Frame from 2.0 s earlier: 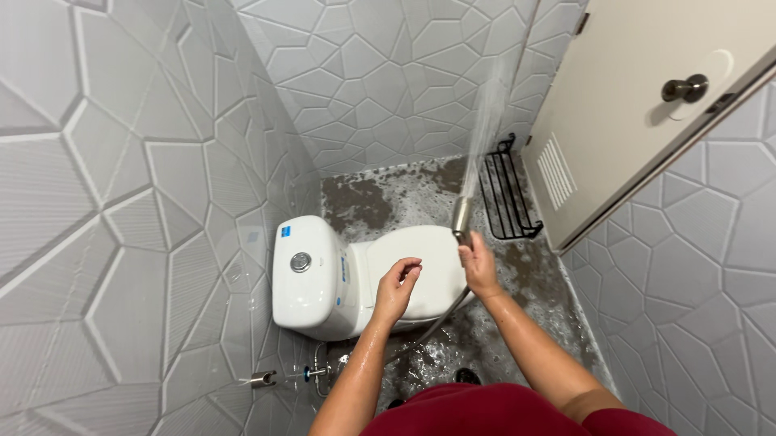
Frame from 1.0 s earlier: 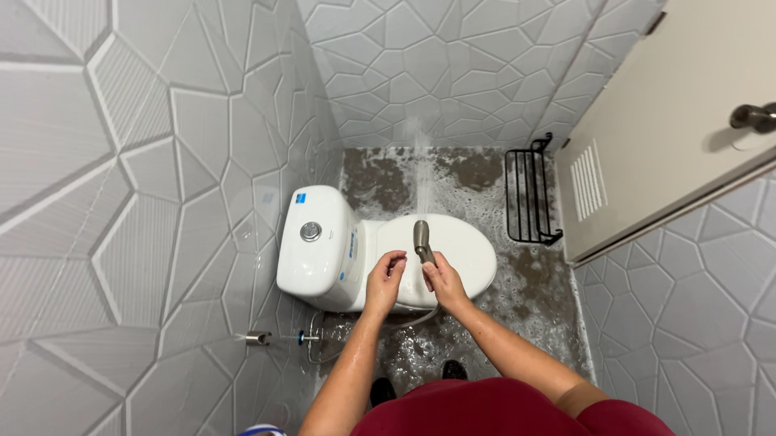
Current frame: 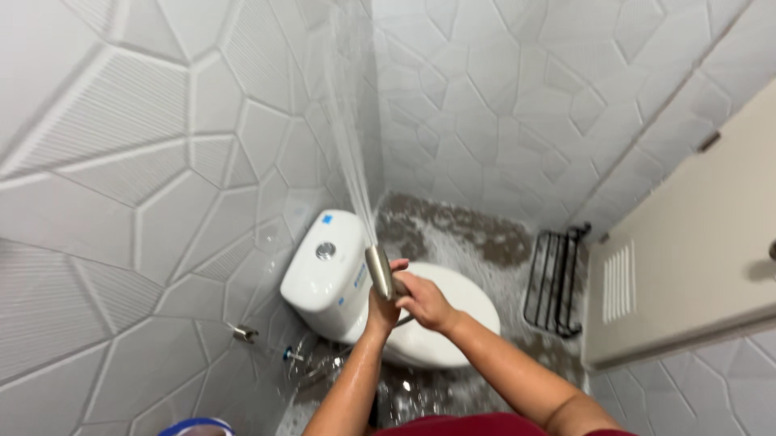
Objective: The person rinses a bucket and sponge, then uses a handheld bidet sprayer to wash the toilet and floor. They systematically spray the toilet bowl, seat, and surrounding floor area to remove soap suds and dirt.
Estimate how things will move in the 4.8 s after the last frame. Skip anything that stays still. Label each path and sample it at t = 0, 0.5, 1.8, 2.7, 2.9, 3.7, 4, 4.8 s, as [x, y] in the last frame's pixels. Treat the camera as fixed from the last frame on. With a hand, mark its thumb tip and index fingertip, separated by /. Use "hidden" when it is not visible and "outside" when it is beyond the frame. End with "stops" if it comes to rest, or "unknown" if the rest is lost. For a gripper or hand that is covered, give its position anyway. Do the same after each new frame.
metal handheld bidet sprayer: [382, 275] [332, 259] [363, 278] [310, 246] [335, 220] [357, 288] [323, 266] [304, 204]
left hand: [403, 280]/[403, 265] [348, 250]/[354, 239] [335, 278]/[339, 270] [322, 267]/[327, 259] [324, 271]/[329, 263] [327, 300]/[331, 293] [319, 283]/[323, 276] [311, 249]/[317, 242]
right hand: [397, 302]/[390, 279] [349, 288]/[337, 265] [368, 294]/[370, 298] [320, 278]/[316, 250] [339, 250]/[337, 240] [362, 306]/[361, 305] [330, 293]/[331, 276] [313, 239]/[310, 218]

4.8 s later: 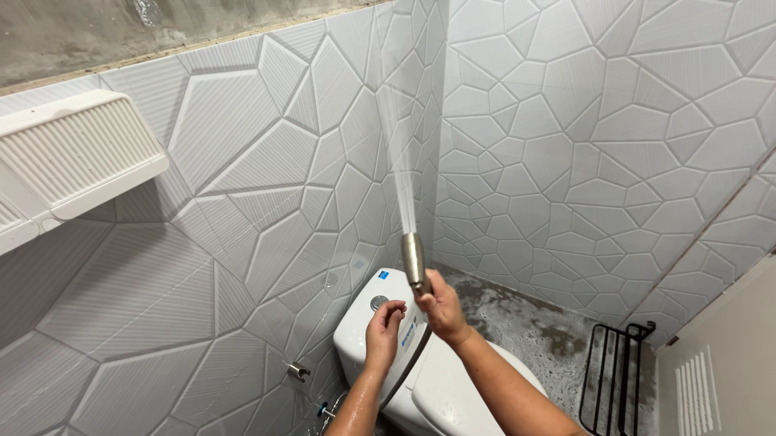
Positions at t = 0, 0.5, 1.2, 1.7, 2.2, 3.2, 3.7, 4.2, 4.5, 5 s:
metal handheld bidet sprayer: [415, 264] [452, 254] [600, 298] [635, 333] [567, 376] [535, 359] [497, 348] [517, 381] [579, 406] [526, 395]
left hand: [399, 311]/[404, 305] [415, 312]/[420, 306] [556, 351]/[563, 339] [585, 395]/[595, 383] [521, 396]/[529, 385] [516, 380]/[524, 379] [493, 374]/[498, 369] [521, 408]/[527, 393] [551, 419]/[554, 405] [503, 372]/[509, 364]
right hand: [424, 297]/[414, 279] [455, 288]/[446, 270] [587, 332]/[579, 323] [616, 364]/[606, 357] [557, 393]/[547, 390] [529, 381]/[522, 374] [506, 370]/[495, 368] [533, 402]/[519, 393] [582, 431]/[571, 434] [530, 420]/[526, 417]

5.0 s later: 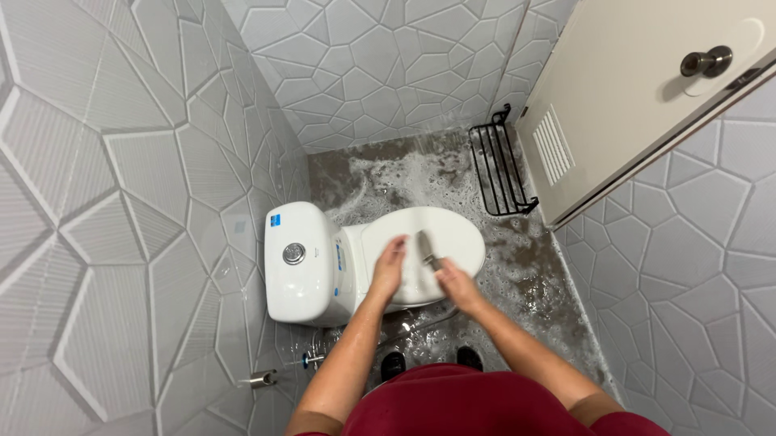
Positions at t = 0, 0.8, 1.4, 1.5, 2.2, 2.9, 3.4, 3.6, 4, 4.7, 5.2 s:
metal handheld bidet sprayer: [427, 251] [459, 230] [533, 177] [558, 171] [581, 152] [558, 157] [599, 107] [609, 99] [562, 148] [601, 191] [598, 189]
left hand: [401, 247]/[403, 235] [385, 233]/[393, 229] [476, 206]/[480, 206] [498, 196]/[501, 196] [531, 172]/[534, 172] [531, 181]/[535, 180] [587, 145]/[582, 119] [592, 141]/[589, 110] [552, 170]/[546, 162] [589, 221]/[585, 200] [593, 222]/[582, 205]
right hand: [438, 270]/[434, 265] [458, 251]/[454, 252] [527, 202]/[527, 196] [550, 186]/[540, 190] [572, 168]/[562, 168] [553, 176]/[542, 177] [584, 137]/[580, 125] [590, 130]/[587, 120] [552, 168]/[545, 166] [582, 218]/[574, 207] [589, 214]/[571, 207]

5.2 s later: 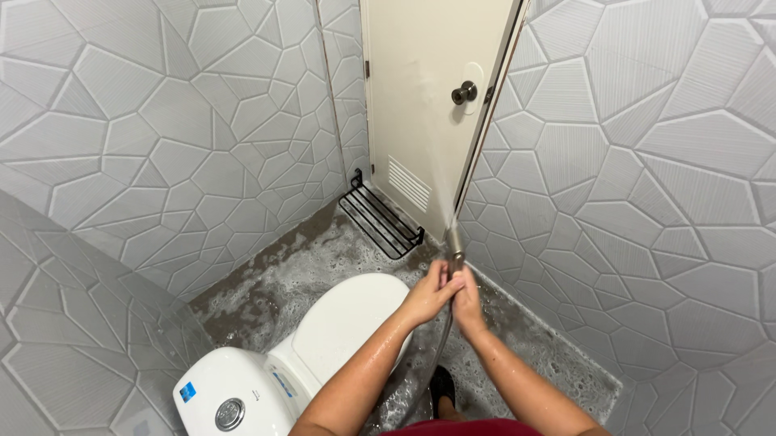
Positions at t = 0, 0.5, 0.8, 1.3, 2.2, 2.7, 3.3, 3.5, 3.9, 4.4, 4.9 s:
metal handheld bidet sprayer: [455, 248] [442, 213] [434, 195] [412, 234] [418, 266] [438, 268] [440, 272] [432, 292] [433, 274] [423, 288] [434, 301]
left hand: [463, 280]/[451, 266] [448, 256]/[436, 221] [439, 245]/[425, 205] [419, 270]/[410, 248] [430, 315]/[408, 272] [445, 324]/[428, 270] [440, 307]/[435, 284] [435, 318]/[431, 306] [437, 307]/[429, 280] [427, 317]/[422, 301] [436, 332]/[433, 317]
right hand: [459, 272]/[445, 269] [444, 254]/[435, 231] [435, 237]/[421, 213] [414, 261]/[410, 253] [424, 312]/[413, 279] [436, 312]/[428, 275] [436, 299]/[435, 289] [431, 313]/[427, 306] [434, 298]/[430, 286] [426, 312]/[420, 306] [434, 325]/[427, 316]

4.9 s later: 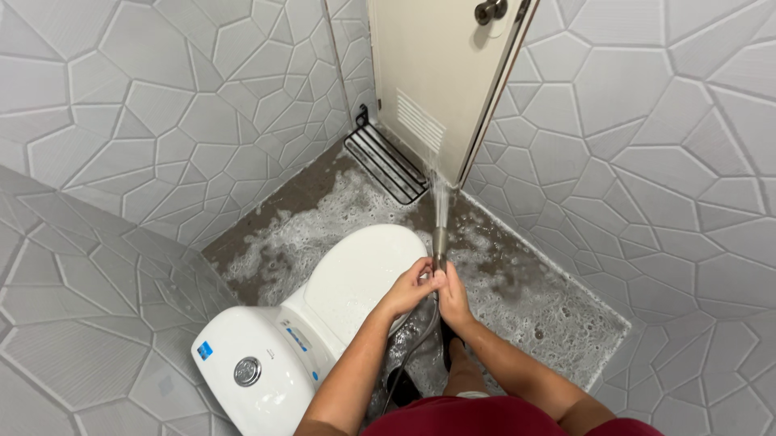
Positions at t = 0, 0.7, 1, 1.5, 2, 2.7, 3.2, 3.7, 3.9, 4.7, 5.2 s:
metal handheld bidet sprayer: [440, 248] [456, 279] [468, 280] [453, 241] [449, 229] [445, 247] [438, 254] [432, 276] [423, 269] [399, 216] [404, 222]
left hand: [442, 280]/[439, 263] [464, 314]/[457, 292] [473, 328]/[466, 288] [469, 312]/[450, 256] [461, 308]/[443, 244] [448, 306]/[442, 258] [439, 296]/[435, 267] [436, 307]/[434, 289] [431, 300]/[425, 281] [370, 242]/[373, 227] [390, 260]/[399, 249]
right hand: [440, 272]/[433, 263] [458, 301]/[452, 295] [467, 308]/[460, 290] [452, 278]/[442, 247] [448, 279]/[433, 231] [442, 284]/[435, 252] [436, 281]/[432, 268] [434, 300]/[428, 292] [427, 290]/[421, 284] [409, 252]/[397, 216] [414, 250]/[403, 238]

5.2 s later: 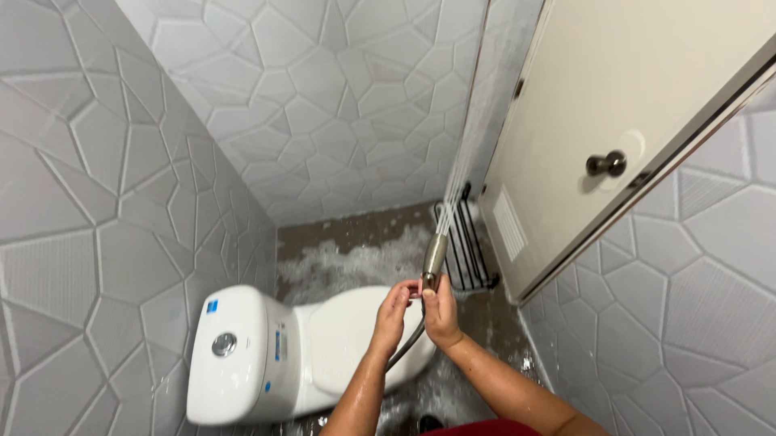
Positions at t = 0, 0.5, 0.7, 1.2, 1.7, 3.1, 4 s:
metal handheld bidet sprayer: [433, 262] [422, 329] [414, 340] [369, 343] [244, 339] [300, 291] [346, 422]
left hand: [405, 289]/[419, 285] [386, 340]/[395, 339] [379, 355]/[388, 354] [341, 371]/[354, 368] [269, 379]/[283, 364] [306, 385]/[314, 369] outside
right hand: [428, 290]/[426, 276] [422, 354]/[418, 353] [412, 366]/[409, 363] [367, 375]/[365, 365] [267, 376]/[264, 357] [320, 327]/[304, 311] outside/[356, 435]

